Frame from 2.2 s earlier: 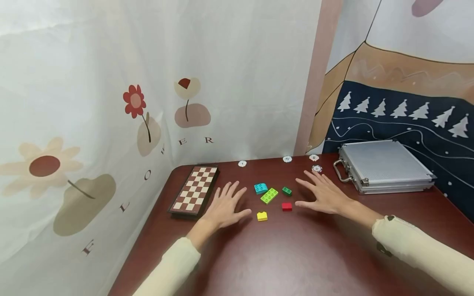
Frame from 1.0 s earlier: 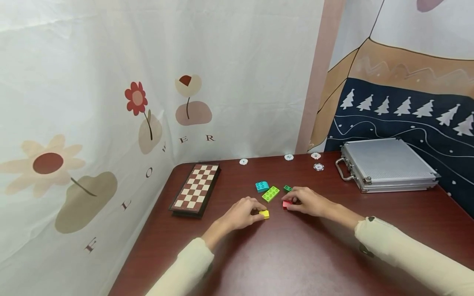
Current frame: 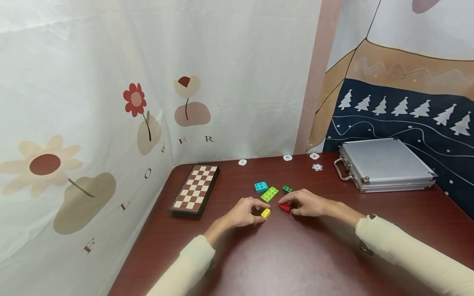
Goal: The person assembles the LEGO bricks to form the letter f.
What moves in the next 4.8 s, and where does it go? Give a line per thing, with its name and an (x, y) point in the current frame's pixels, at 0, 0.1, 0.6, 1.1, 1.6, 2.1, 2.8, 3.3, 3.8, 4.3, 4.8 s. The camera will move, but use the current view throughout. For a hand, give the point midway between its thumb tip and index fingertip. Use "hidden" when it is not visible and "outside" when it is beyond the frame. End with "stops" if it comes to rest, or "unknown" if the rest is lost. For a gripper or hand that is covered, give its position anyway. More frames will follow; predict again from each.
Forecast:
red LEGO brick: (285, 207) (284, 207) (275, 208) (263, 206) (261, 207) (261, 208) stops
long lime green LEGO brick: (270, 194) (270, 194) (270, 194) (270, 194) (270, 194) (270, 194) (270, 194) (269, 195) (269, 197) (266, 194) (262, 201)
right hand: (278, 208) (277, 209) (267, 208) (255, 209) (253, 210) (253, 211) (258, 204) (263, 195) (261, 199) (258, 197) (254, 204)

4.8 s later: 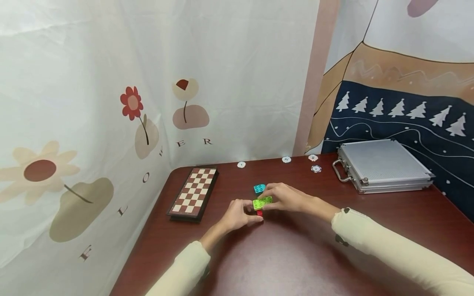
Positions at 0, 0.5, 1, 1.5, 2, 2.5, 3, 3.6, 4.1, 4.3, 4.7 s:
small dark green LEGO brick: (286, 191) (286, 191) (286, 191) (286, 191) (286, 191) (287, 192) (287, 193) (281, 193) (271, 195) (266, 198) (260, 205)
right hand: (254, 206) (252, 211) (251, 211) (252, 211) (265, 197) (277, 193) (279, 194) (273, 194) (263, 197) (258, 201) (251, 208)

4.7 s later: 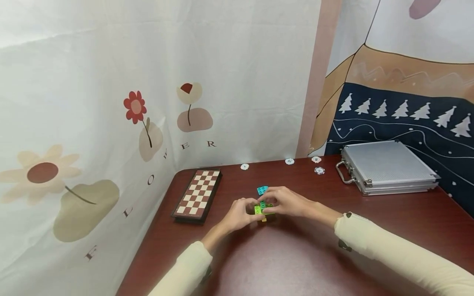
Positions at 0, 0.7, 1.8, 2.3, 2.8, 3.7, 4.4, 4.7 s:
turquoise LEGO brick: (262, 190) (262, 190) (262, 190) (263, 191) (264, 189) (265, 190) (264, 199) (265, 201)
right hand: (254, 209) (252, 209) (260, 190) (257, 191) (258, 190) (258, 191) (257, 202) (257, 204)

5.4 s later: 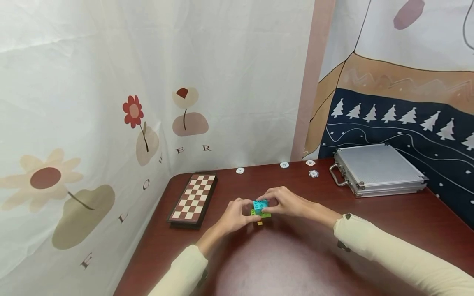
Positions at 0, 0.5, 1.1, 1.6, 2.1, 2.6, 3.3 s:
yellow LEGO brick: (259, 223) (260, 223) (259, 224) (259, 223) (262, 222) (272, 218) (274, 212)
long lime green LEGO brick: (261, 214) (263, 215) (261, 215) (261, 214) (262, 213) (273, 206) (273, 201)
turquoise LEGO brick: (261, 205) (257, 206) (261, 206) (261, 206) (263, 204) (272, 196) (275, 192)
left hand: (253, 213) (254, 213) (252, 213) (253, 213) (256, 212) (264, 201) (265, 195)
right hand: (253, 208) (249, 209) (253, 209) (253, 209) (255, 207) (266, 195) (272, 194)

